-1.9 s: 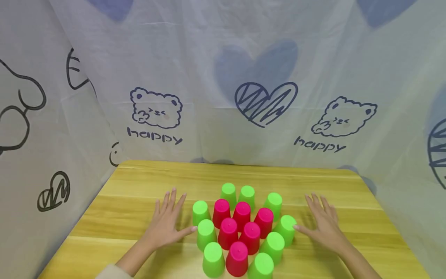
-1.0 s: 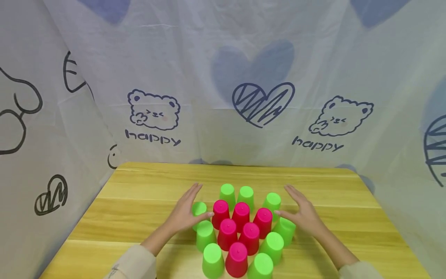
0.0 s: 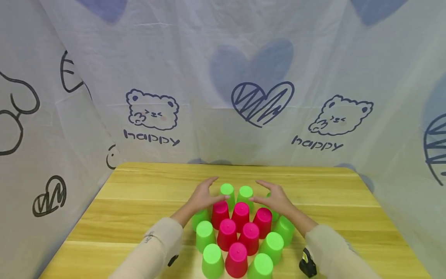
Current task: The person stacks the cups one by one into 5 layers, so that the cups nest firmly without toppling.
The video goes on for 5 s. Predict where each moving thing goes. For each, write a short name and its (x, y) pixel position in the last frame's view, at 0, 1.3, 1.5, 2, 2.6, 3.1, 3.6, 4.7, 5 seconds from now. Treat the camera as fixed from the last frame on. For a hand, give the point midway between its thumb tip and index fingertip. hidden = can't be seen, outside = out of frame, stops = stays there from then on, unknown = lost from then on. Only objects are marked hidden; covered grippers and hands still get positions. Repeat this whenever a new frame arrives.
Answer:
green plastic cup: (227, 195) (228, 194) (227, 194) (218, 190) (205, 186) stops
green plastic cup: (245, 197) (246, 197) (245, 196) (245, 197) (245, 197) (245, 197) (244, 194) (227, 185) (225, 185)
left hand: (222, 184) (227, 187) (226, 187) (218, 181) (205, 176) (200, 177) (193, 178) (199, 203) (201, 204)
right hand: (250, 187) (244, 189) (243, 190) (243, 190) (244, 190) (242, 191) (243, 187) (227, 176) (225, 176)

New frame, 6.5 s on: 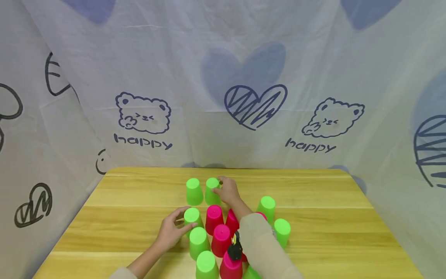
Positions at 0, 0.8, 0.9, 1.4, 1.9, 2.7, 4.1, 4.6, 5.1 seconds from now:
green plastic cup: (193, 219) (190, 215) (188, 212) (189, 199) (198, 188) (217, 182) (234, 193) stops
left hand: (194, 211) (190, 203) (189, 200) (189, 187) (197, 177) (216, 172) (233, 186) (231, 185) (228, 183)
right hand: (214, 182) (221, 179) (222, 178) (228, 178) (248, 178) (262, 190) (266, 199) stops

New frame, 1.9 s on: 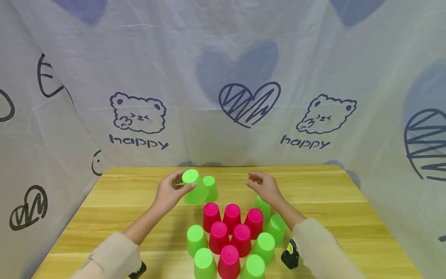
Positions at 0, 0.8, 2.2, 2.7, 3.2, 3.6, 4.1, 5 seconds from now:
green plastic cup: (194, 187) (213, 180) (231, 191) (229, 192) stops
green plastic cup: (262, 208) (262, 208) (262, 205) (262, 205) (262, 205) (261, 205) (260, 202) (252, 193)
left hand: (193, 175) (212, 170) (230, 184) (229, 183) (225, 181) (227, 176) (217, 179) (202, 198)
right hand: (243, 176) (258, 187) (263, 196) (262, 197) (261, 196) (260, 196) (259, 193) (252, 183)

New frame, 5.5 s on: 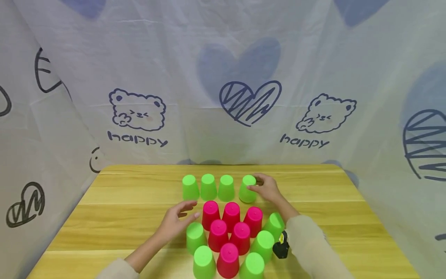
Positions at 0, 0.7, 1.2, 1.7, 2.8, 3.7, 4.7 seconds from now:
green plastic cup: (275, 226) (275, 226) (275, 226) (275, 226) (275, 226) (275, 228) (274, 217)
left hand: (198, 204) (193, 214) (195, 221) (196, 226) stops
right hand: (247, 179) (243, 178) (247, 174) (254, 177) (276, 201) (275, 217) (272, 208)

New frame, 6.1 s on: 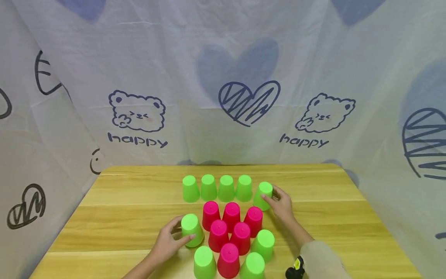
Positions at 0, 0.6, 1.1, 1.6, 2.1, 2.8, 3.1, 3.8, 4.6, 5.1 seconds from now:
green plastic cup: (192, 230) (192, 229) (195, 228) (194, 225) (187, 215) (190, 207) (190, 203) (188, 189) (193, 178) (191, 174)
left hand: (193, 221) (194, 220) (195, 219) (194, 216) (188, 206) (190, 199) (190, 196) (189, 182) (192, 172) (192, 168)
right hand: (261, 187) (260, 185) (260, 183) (260, 182) (267, 184) (269, 192) (269, 196) (267, 208) (264, 224) (265, 233)

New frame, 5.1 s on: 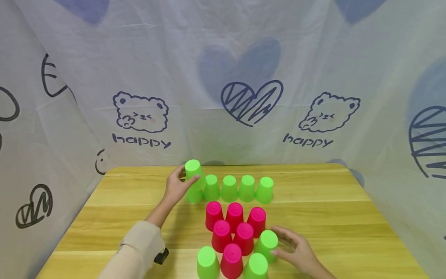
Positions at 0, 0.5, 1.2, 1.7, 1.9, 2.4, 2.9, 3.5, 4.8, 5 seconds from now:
green plastic cup: (266, 245) (266, 245) (266, 245) (266, 245) (268, 242) (271, 232) (277, 224) (285, 206) (270, 183) (268, 180)
left hand: (195, 169) (196, 168) (197, 165) (198, 165) (198, 165) (193, 170) (186, 177) (188, 196) (203, 230) (202, 231)
right hand: (268, 233) (267, 236) (264, 238) (265, 238) (267, 233) (270, 224) (275, 217) (284, 202) (269, 179) (266, 176)

